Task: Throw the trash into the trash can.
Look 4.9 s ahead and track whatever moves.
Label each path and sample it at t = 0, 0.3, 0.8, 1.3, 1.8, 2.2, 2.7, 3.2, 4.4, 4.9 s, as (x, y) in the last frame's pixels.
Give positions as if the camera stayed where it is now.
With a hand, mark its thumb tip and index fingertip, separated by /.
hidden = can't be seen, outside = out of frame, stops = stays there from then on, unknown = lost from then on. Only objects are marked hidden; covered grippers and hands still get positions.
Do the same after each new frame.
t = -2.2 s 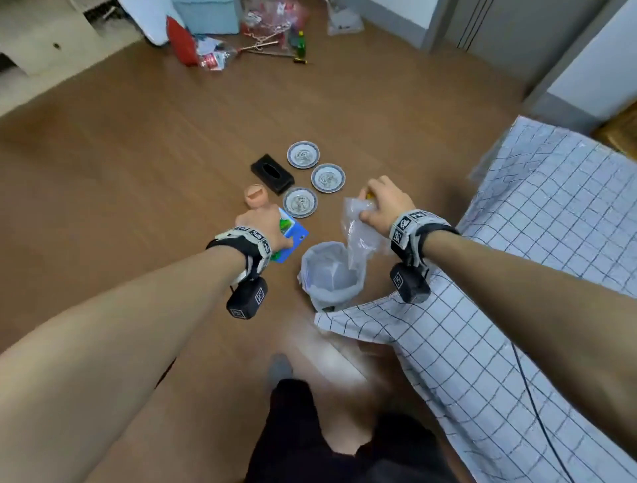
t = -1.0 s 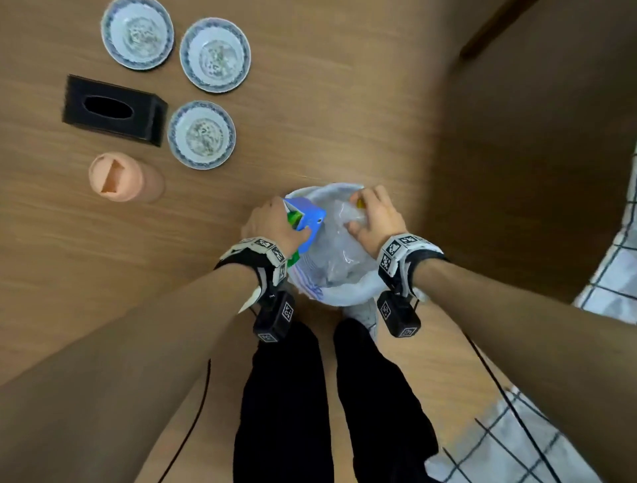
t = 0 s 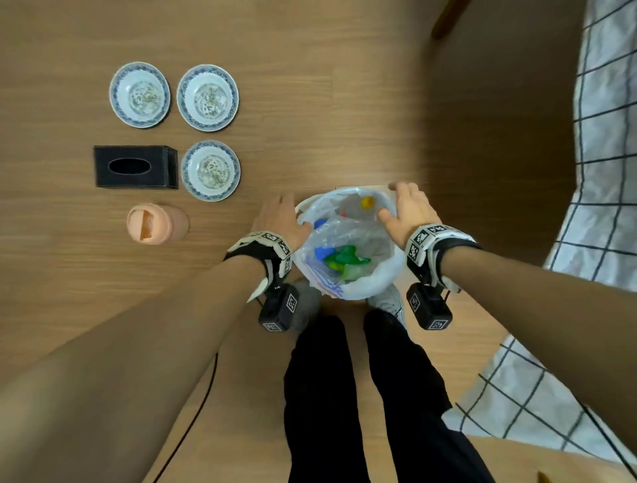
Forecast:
left hand: (306, 221)/(292, 204) (273, 126)/(256, 84) unknown
right hand: (381, 208)/(392, 186) (415, 144)/(436, 106) unknown

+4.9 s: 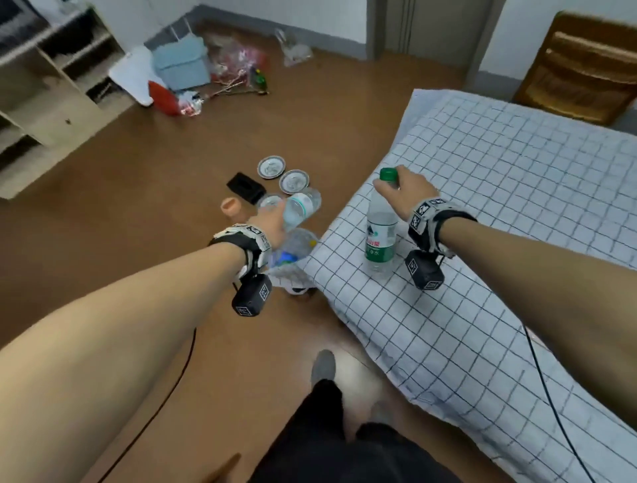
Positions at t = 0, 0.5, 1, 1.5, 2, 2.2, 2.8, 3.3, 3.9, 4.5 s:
clear bottle with light blue cap: (298, 209) (211, 204) (236, 196) (274, 210) (290, 230) (292, 239) (295, 238) (290, 242) stops
water bottle with green cap and label: (381, 225) (276, 206) (278, 210) (292, 225) (303, 246) (303, 256) (302, 264) stops
left hand: (282, 232)/(284, 201) (197, 218)/(201, 199) (218, 198)/(229, 186) (263, 207)/(274, 204) (278, 229)/(289, 224) (276, 237)/(291, 232) (279, 242)/(294, 236) (278, 219)/(283, 214) (293, 145)/(303, 142) (435, 193)/(438, 186)
right hand: (376, 180)/(392, 185) (256, 173)/(272, 174) (269, 182)/(278, 184) (291, 206)/(298, 208) (297, 239)/(305, 236) (295, 254)/(303, 250) (287, 264)/(296, 263) (292, 237)/(303, 237) (328, 163)/(342, 165) (490, 276)/(515, 273)

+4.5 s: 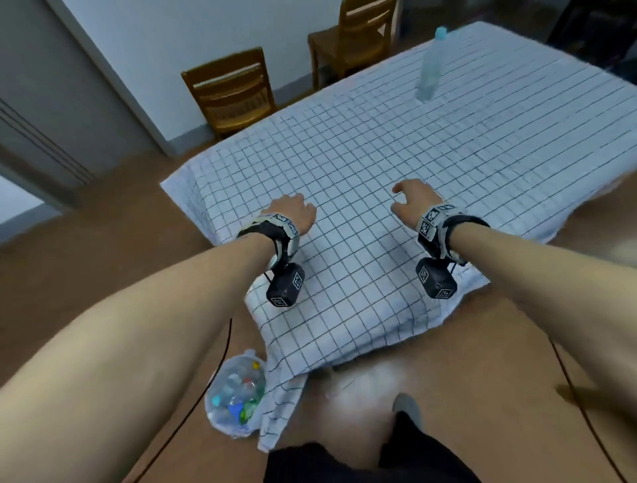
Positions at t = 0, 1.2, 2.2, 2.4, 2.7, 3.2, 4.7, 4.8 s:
clear bottle with light blue cap: (431, 67) (431, 67) (430, 113) (433, 135) (425, 177) (362, 273) (212, 381) (216, 377)
left hand: (309, 204)/(298, 202) (423, 64)/(406, 69) (402, 114)/(385, 122) (400, 146)/(382, 150) (384, 196)/(366, 200) (330, 349)/(313, 360) (134, 411)/(131, 415) (143, 399)/(143, 404)
right hand: (394, 203)/(395, 190) (475, 42)/(471, 32) (437, 68)/(426, 66) (441, 95)/(431, 90) (430, 141)/(418, 134) (360, 245)/(342, 236) (206, 379)/(201, 370) (212, 377)/(206, 368)

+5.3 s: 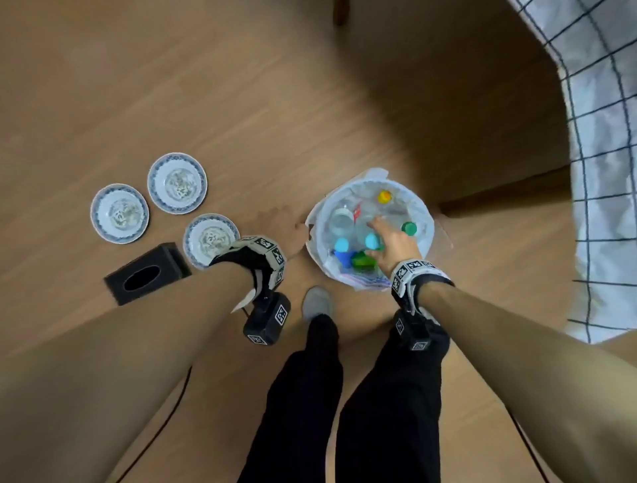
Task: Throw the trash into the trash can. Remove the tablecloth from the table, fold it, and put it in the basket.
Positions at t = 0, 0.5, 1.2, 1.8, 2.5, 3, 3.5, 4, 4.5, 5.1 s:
clear bottle with light blue cap: (366, 227) (375, 241) stops
white checked tablecloth: (602, 139) (602, 139) (602, 139) (602, 139) outside hidden hidden outside outside outside
left hand: (298, 222)/(291, 228) (400, 129)/(375, 111) outside outside outside unknown
right hand: (370, 253)/(370, 224) (471, 193)/(492, 156) outside outside unknown

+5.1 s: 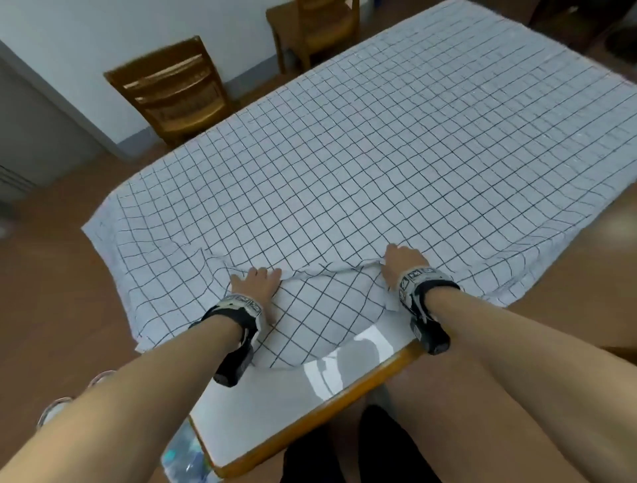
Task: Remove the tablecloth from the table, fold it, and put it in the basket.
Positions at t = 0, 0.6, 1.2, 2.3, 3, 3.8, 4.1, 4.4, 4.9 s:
white checked tablecloth: (373, 169) (330, 154) (301, 173) (344, 161) (335, 161) (330, 165) (343, 172) (350, 179) (348, 182)
left hand: (274, 313)/(277, 272) (255, 302)/(255, 287) (179, 322)/(145, 302) (276, 273)/(268, 251) (260, 259)/(251, 246) (253, 286)/(258, 244) (274, 287)/(281, 244) (287, 286)/(289, 251) (288, 282)/(287, 252)
right hand: (385, 264)/(391, 261) (271, 193)/(260, 194) (248, 285)/(251, 244) (293, 305)/(283, 285) (278, 263)/(283, 217) (281, 253)/(286, 234) (304, 268)/(312, 252) (349, 284)/(356, 239) (390, 278)/(394, 252)

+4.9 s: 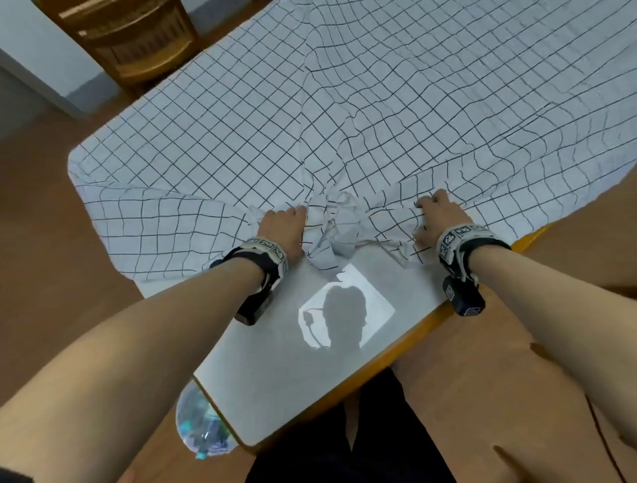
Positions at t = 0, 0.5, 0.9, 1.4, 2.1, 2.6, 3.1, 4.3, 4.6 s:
white checked tablecloth: (353, 129) (360, 115) (344, 100) (350, 77) (373, 107) (370, 112) (351, 94) (380, 101) (368, 108)
left hand: (304, 249)/(299, 214) (296, 243)/(298, 220) (298, 247)/(300, 214) (281, 236)/(314, 188) (318, 241)/(338, 198) (325, 236)/(338, 198) (318, 232)/(317, 203) (355, 186)/(360, 171) (354, 203)/(356, 198)
right hand: (418, 236)/(421, 207) (399, 165)/(383, 157) (308, 252)/(314, 200) (324, 201)/(329, 187) (448, 210)/(439, 180) (437, 199)/(426, 197) (337, 237)/(341, 175) (436, 243)/(455, 191) (437, 205)/(439, 205)

